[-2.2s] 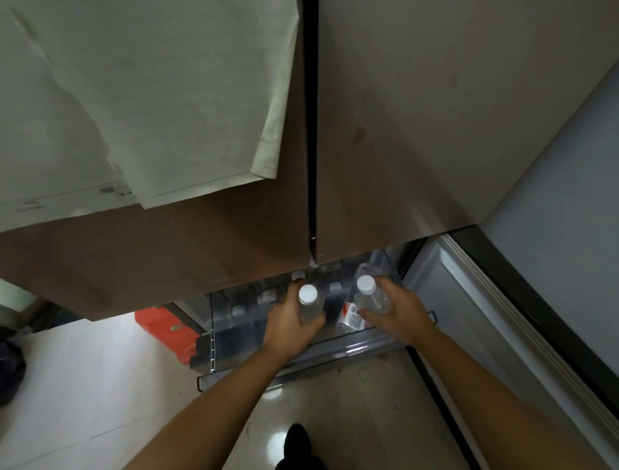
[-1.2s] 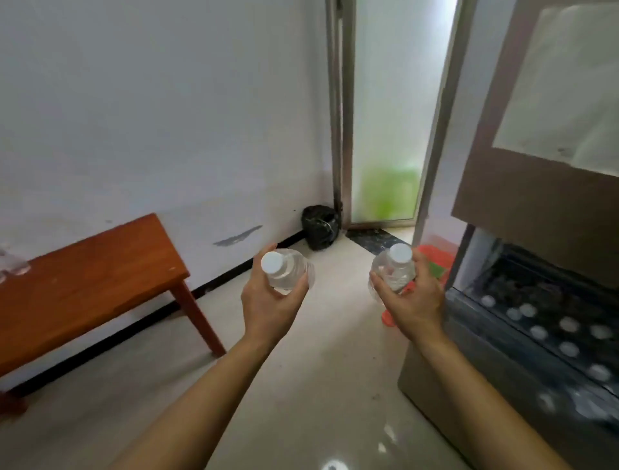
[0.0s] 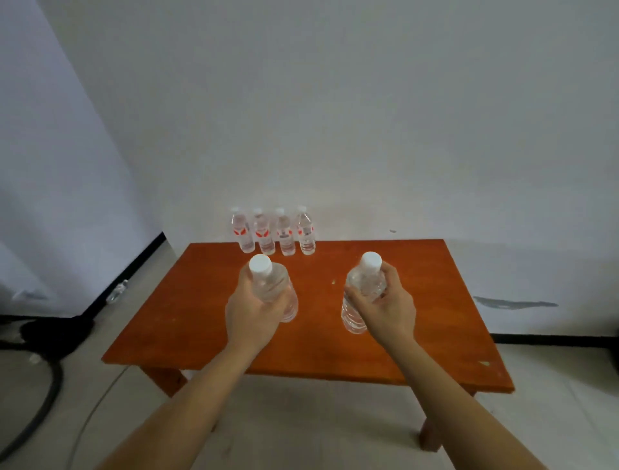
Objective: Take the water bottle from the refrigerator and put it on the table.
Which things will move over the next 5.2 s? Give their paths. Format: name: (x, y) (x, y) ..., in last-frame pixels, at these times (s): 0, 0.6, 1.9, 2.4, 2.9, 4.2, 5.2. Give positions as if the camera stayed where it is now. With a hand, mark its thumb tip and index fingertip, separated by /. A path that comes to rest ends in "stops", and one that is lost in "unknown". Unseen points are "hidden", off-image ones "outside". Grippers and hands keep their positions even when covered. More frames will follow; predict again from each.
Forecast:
clear water bottle with white cap: (274, 288) (304, 218) (327, 234) stops
clear water bottle with white cap: (363, 292) (361, 227) (361, 241) stops
left hand: (290, 281)/(266, 263) (314, 209)/(301, 199) (320, 184)/(313, 180) (326, 170)/(323, 155) (446, 212)/(461, 188) unknown
right hand: (344, 285)/(372, 260) (347, 209)/(365, 200) (352, 184)/(369, 180) (375, 179)/(394, 161) (496, 263)/(548, 234) unknown

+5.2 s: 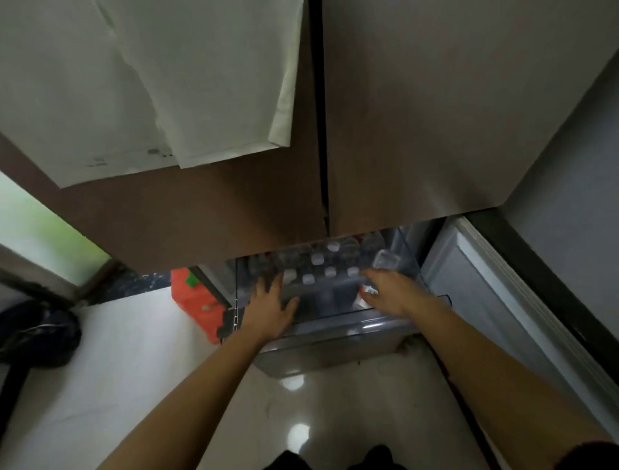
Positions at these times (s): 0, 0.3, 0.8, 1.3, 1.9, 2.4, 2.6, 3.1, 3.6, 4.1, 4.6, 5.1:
clear water bottle with white cap: hidden hidden (288, 265) (269, 268) (296, 293) (280, 300) (271, 325) outside hidden hidden hidden hidden
clear water bottle with white cap: (376, 276) (376, 276) (373, 285) (353, 270) (369, 277) (345, 274) (345, 285) outside hidden hidden hidden hidden
left hand: (297, 298)/(283, 271) (295, 275)/(278, 270) (296, 270)/(299, 277) (275, 277)/(260, 267) (313, 287)/(300, 277) (290, 286)/(281, 286) (268, 302)/(251, 299) outside unknown
right hand: (362, 293)/(357, 275) (363, 289)/(344, 276) (375, 299)/(365, 289) (354, 298)/(363, 271) (359, 294)/(374, 265) (332, 289)/(348, 254) (322, 297)/(335, 255) outside/(214, 404) unknown

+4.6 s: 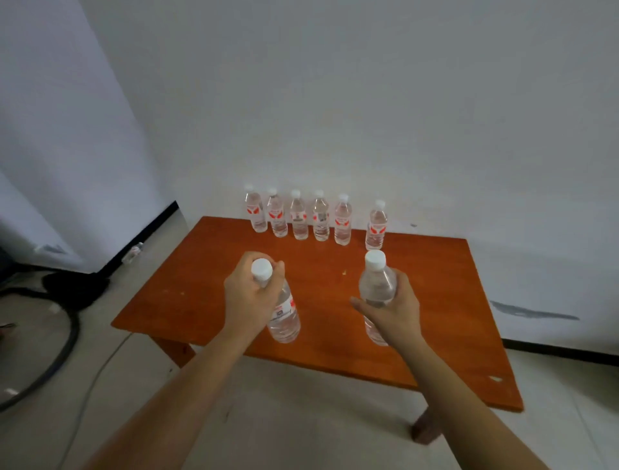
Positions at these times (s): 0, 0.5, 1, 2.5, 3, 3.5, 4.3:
clear water bottle with white cap: (277, 303) (238, 220) (232, 202) (223, 200) hidden hidden hidden
clear water bottle with white cap: (377, 296) (288, 215) (260, 191) (245, 202) hidden hidden hidden
left hand: (281, 265)/(274, 264) (251, 208)/(245, 206) (244, 198)/(239, 196) (304, 230)/(309, 207) outside unknown
right hand: (348, 300)/(380, 269) (291, 240)/(313, 222) (263, 217)/(282, 206) (347, 264)/(374, 256) unknown

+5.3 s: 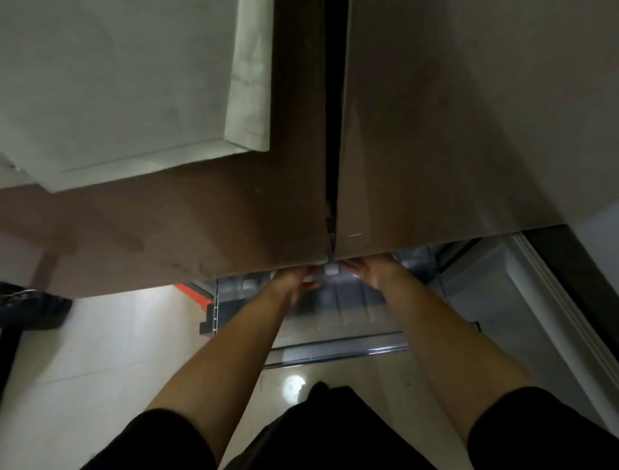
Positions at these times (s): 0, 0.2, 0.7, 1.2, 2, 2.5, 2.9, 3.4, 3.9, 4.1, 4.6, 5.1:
clear water bottle with white cap: hidden hidden (311, 271) (312, 289) (310, 292) (266, 327) outside hidden hidden hidden hidden hidden
clear water bottle with white cap: hidden hidden (384, 268) (408, 301) (386, 313) (410, 415) hidden hidden hidden hidden hidden hidden
left hand: (316, 259)/(319, 254) (309, 251)/(320, 250) (330, 291)/(297, 281) (313, 287)/(289, 285) (330, 324)/(296, 296) (310, 367)/(252, 332) outside unknown
right hand: (351, 241)/(344, 240) (352, 239)/(346, 237) (361, 283)/(372, 283) (404, 274)/(424, 278) (363, 320)/(387, 282) (357, 359)/(383, 308) outside unknown

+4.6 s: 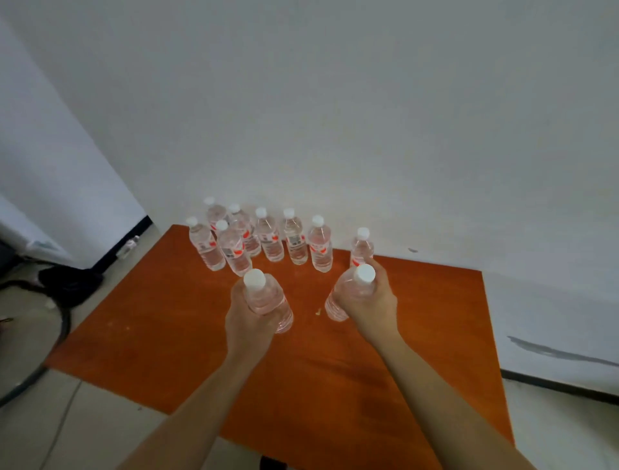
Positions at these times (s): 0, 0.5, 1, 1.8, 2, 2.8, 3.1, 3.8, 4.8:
clear water bottle with white cap: (268, 300) (251, 247) (261, 253) (270, 256) stops
clear water bottle with white cap: (349, 292) (293, 255) stops
left hand: (287, 303)/(254, 275) (262, 249)/(244, 229) (266, 256)/(261, 237) (351, 268)/(364, 230) outside unknown
right hand: (336, 286)/(362, 257) (277, 249)/(297, 233) (268, 260)/(286, 242) (442, 360)/(508, 346) outside unknown

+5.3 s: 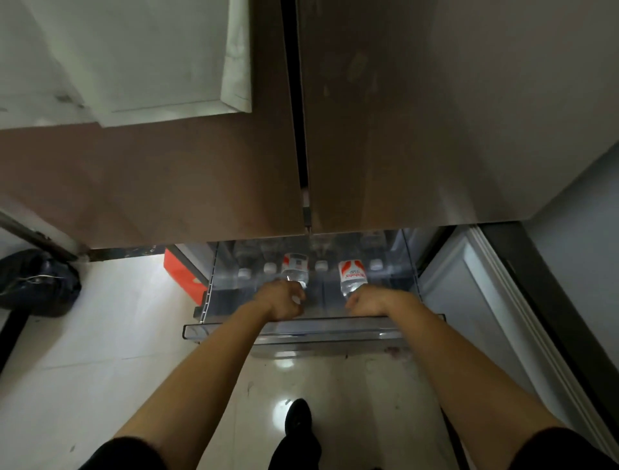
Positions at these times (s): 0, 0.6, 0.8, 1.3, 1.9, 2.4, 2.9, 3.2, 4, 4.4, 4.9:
clear water bottle with white cap: (295, 272) (289, 278) (290, 277) (285, 292) (279, 290) (261, 271) outside hidden hidden hidden hidden
clear water bottle with white cap: (352, 277) (355, 263) (351, 263) (351, 293) (354, 277) (342, 268) (204, 413) outside hidden hidden hidden
left hand: (301, 305)/(301, 295) (302, 309)/(297, 309) (300, 312)/(294, 311) (289, 264)/(279, 257) (301, 308)/(276, 273) (284, 283)/(260, 259) outside unknown
right hand: (350, 315)/(349, 309) (355, 296)/(356, 294) (357, 285)/(356, 287) (350, 268)/(348, 275) (328, 288)/(360, 261) (328, 287)/(341, 252) (165, 467)/(183, 391) outside unknown

